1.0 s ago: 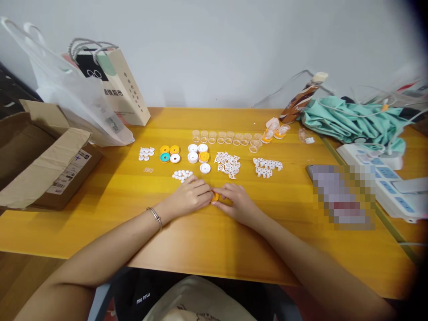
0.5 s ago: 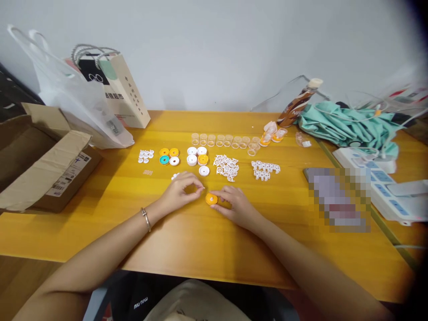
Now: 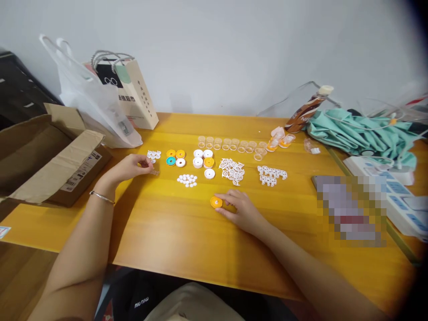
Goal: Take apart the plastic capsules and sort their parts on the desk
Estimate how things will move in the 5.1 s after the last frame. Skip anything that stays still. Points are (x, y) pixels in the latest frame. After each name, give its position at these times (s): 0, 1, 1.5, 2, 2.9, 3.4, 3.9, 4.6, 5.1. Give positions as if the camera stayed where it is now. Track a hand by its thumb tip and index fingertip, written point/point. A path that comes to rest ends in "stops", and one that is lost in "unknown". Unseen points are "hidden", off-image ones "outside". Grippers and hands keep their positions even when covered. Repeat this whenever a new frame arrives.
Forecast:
orange plastic disc: (216, 202) (216, 202) (219, 203) (217, 201) (170, 153) (170, 165) stops
small white round plastic piece: hidden hidden hidden hidden (218, 204) (218, 204) (218, 204) (218, 204) (211, 187)
left hand: (154, 169)/(152, 170) (201, 193)/(205, 188) (217, 202)/(217, 202) (216, 207)/(219, 195) (174, 157)/(171, 151) (171, 168)/(168, 166) (171, 171)/(166, 170) (206, 198)/(210, 192) (201, 191)/(211, 190)
right hand: (218, 208)/(214, 197) (217, 208)/(215, 197) (218, 208)/(216, 200) (218, 207)/(215, 197) (219, 213)/(217, 192) (219, 211)/(216, 193) (219, 210)/(216, 194) (223, 209)/(222, 197) (230, 206)/(226, 199)

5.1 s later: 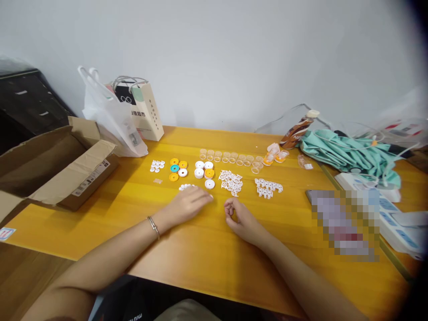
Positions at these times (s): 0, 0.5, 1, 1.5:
small white round plastic piece: (211, 196) (162, 166) hidden hidden
left hand: (202, 199)/(211, 200) (161, 168)/(163, 164) (171, 173)/(169, 171) (180, 182)/(176, 179)

